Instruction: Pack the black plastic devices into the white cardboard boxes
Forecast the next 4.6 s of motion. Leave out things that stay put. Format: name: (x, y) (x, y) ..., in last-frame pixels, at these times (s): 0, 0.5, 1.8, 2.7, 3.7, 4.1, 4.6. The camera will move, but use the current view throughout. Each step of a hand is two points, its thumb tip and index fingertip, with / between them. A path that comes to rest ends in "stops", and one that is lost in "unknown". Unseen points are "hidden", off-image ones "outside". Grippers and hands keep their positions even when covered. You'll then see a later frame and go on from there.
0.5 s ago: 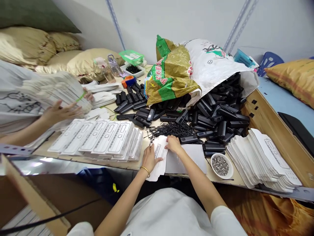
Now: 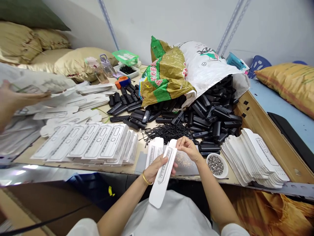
white cardboard box: (163, 173) (170, 176) (170, 176) (173, 176) (164, 155) (171, 154) (174, 150)
black plastic device: (185, 140) (185, 140) (185, 140) (185, 140) (184, 139) (184, 138) (174, 149)
left hand: (170, 158)/(174, 154) (175, 150)/(171, 149) (180, 158)/(167, 141) (181, 164)/(180, 154) (169, 151)/(165, 145) (175, 155)/(173, 143) (177, 155)/(171, 141)
right hand: (177, 148)/(181, 147) (175, 149)/(172, 148) (175, 146)/(177, 149) (179, 147)/(179, 149) (183, 143)/(177, 138) (188, 134)/(190, 126) (184, 141)/(183, 142)

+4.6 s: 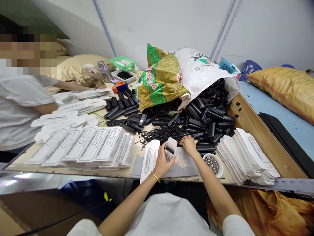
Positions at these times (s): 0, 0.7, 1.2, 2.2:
white cardboard box: (169, 151) (173, 153) (171, 155) (118, 144)
left hand: (173, 156)/(167, 143) (176, 156)/(174, 147) (177, 157)/(171, 143) (136, 142)/(135, 133)
right hand: (181, 142)/(180, 143) (177, 145)/(179, 140) (174, 152)/(170, 151) (210, 158)/(210, 158)

